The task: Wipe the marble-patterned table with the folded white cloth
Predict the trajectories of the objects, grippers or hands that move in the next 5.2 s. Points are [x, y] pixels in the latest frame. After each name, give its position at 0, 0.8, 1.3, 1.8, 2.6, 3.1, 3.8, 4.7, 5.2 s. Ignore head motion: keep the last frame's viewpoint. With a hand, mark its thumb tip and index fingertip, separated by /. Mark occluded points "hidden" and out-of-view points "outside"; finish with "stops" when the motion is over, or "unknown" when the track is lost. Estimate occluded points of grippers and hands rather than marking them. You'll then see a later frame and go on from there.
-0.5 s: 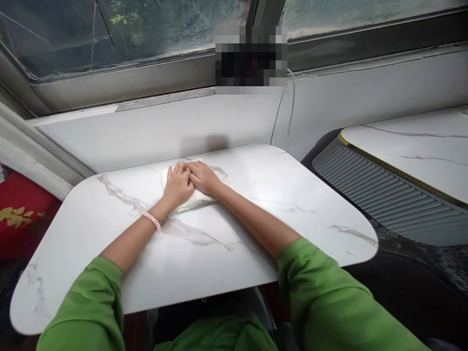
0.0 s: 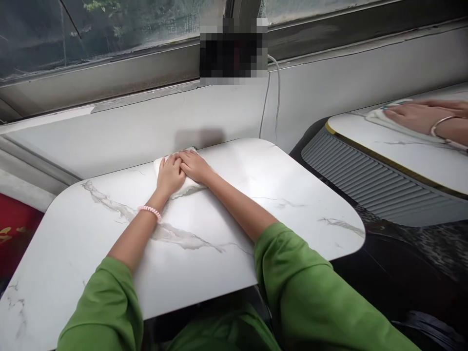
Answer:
folded white cloth: [181, 174] [312, 240] [285, 179] [250, 150] [282, 250] [240, 190] [218, 160] [238, 246] [187, 168]
left hand: [181, 166]/[184, 159] [333, 237]/[313, 209] [294, 171]/[287, 158] [255, 140]/[254, 135] [293, 246]/[289, 217] [245, 183]/[245, 169] [220, 152]/[222, 145] [246, 238]/[242, 212] [187, 159]/[190, 150]
right hand: [181, 162]/[174, 161] [325, 227]/[299, 209] [291, 167]/[274, 158] [254, 138]/[244, 135] [293, 236]/[274, 214] [243, 177]/[233, 172] [222, 149]/[214, 148] [243, 230]/[226, 212] [189, 156]/[183, 156]

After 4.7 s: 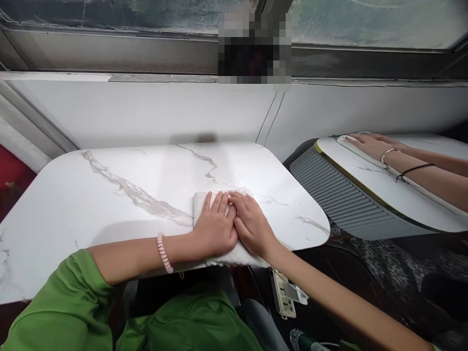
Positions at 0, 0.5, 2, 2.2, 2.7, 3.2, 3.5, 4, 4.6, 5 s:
folded white cloth: [227, 228] [189, 156] [164, 204] [155, 172] [155, 161] [157, 230] [146, 246] [123, 174] [121, 180] [79, 260]
left hand: [235, 222]/[234, 200] [191, 147]/[195, 140] [164, 196]/[171, 182] [155, 164]/[162, 157] [154, 155]/[160, 150] [160, 223]/[163, 207] [146, 241]/[151, 221] [120, 169]/[129, 161] [118, 175]/[125, 167] [72, 260]/[91, 234]
right hand: [234, 214]/[221, 197] [193, 144]/[187, 144] [168, 191]/[162, 180] [157, 161]/[151, 157] [158, 152]/[151, 151] [160, 219]/[153, 206] [146, 234]/[138, 220] [120, 166]/[117, 162] [119, 171]/[115, 166] [72, 256]/[73, 230]

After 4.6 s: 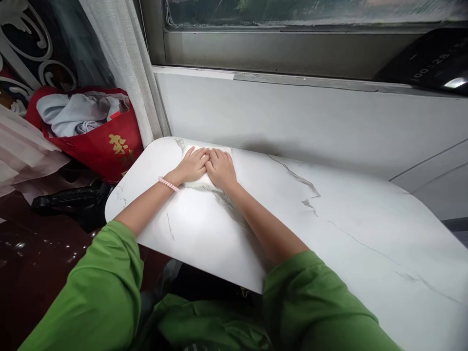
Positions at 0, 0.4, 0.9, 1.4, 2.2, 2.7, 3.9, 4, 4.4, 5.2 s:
folded white cloth: [205, 170] [168, 228] [149, 189] [180, 151] [197, 200] [228, 233] [282, 252] [291, 270] [305, 236] [308, 181]
left hand: [205, 164]/[212, 159] [165, 225]/[180, 210] [146, 184]/[157, 171] [182, 145]/[188, 143] [198, 193]/[203, 182] [234, 232]/[240, 213] [294, 257]/[302, 234] [306, 280]/[312, 251] [324, 235]/[324, 211] [321, 177]/[322, 166]
right hand: [209, 161]/[204, 155] [165, 222]/[167, 201] [145, 181]/[146, 168] [183, 142]/[180, 139] [202, 190]/[193, 180] [234, 226]/[221, 207] [300, 252]/[283, 224] [315, 274]/[295, 241] [324, 225]/[307, 210] [323, 172]/[310, 168]

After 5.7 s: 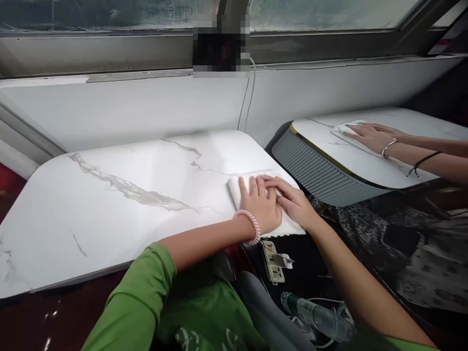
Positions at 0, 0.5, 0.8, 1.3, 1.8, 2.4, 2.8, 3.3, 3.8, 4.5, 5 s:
folded white cloth: [264, 205] [269, 187] [248, 158] [229, 141] [243, 169] [231, 189] [202, 150] [200, 149] [208, 214] [177, 164] [171, 150]
left hand: [277, 203]/[269, 184] [279, 180]/[274, 165] [255, 151]/[253, 142] [235, 133]/[235, 127] [249, 165]/[248, 154] [240, 186]/[240, 171] [205, 144]/[207, 136] [203, 143]/[204, 137] [217, 211]/[214, 190] [178, 158]/[182, 150] [171, 141]/[174, 137]
right hand: [272, 197]/[261, 188] [276, 175]/[264, 169] [253, 148]/[245, 144] [233, 130]/[228, 129] [248, 160]/[239, 155] [238, 180]/[230, 175] [205, 142]/[199, 140] [202, 140]/[196, 139] [212, 203]/[202, 188] [178, 155]/[172, 151] [173, 140]/[168, 140]

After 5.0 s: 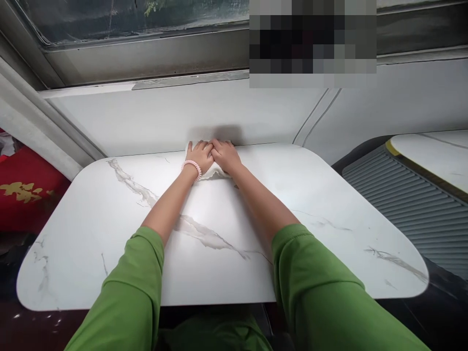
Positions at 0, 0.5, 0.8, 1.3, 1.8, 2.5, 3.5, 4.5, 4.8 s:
folded white cloth: [209, 161] [216, 199] [214, 270] [179, 202] [176, 166] [154, 256] [123, 178] [94, 248] [54, 288]
left hand: [212, 152]/[214, 146] [219, 194]/[222, 180] [218, 268]/[221, 239] [177, 195]/[184, 179] [172, 154]/[179, 150] [146, 250]/[157, 226] [119, 171]/[128, 163] [86, 243]/[99, 221] [33, 288]/[50, 254]
right hand: [214, 150]/[207, 150] [220, 189]/[213, 179] [218, 259]/[209, 235] [178, 191]/[174, 182] [176, 153]/[172, 152] [148, 247]/[147, 223] [119, 168]/[120, 163] [86, 237]/[90, 219] [28, 288]/[39, 257]

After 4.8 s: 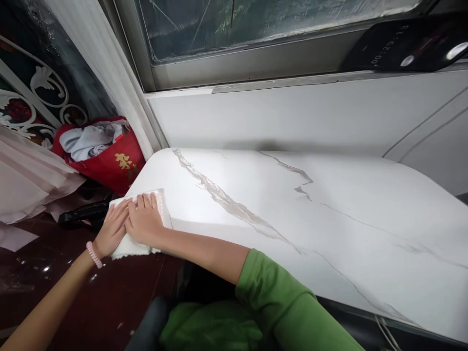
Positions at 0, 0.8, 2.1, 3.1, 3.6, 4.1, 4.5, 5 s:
folded white cloth: [137, 224] [175, 157] [206, 228] [228, 156] [245, 201] [279, 241] [280, 170] [278, 157]
left hand: [126, 220]/[135, 202] [178, 151]/[184, 146] [204, 220]/[210, 202] [230, 148]/[234, 144] [248, 195]/[249, 181] [297, 245]/[293, 214] [287, 165]/[287, 153] [288, 150]/[288, 143]
right hand: [126, 217]/[130, 201] [179, 149]/[177, 146] [204, 214]/[197, 202] [233, 145]/[227, 145] [254, 189]/[242, 182] [289, 227]/[274, 212] [286, 157]/[276, 153] [287, 145]/[279, 142]

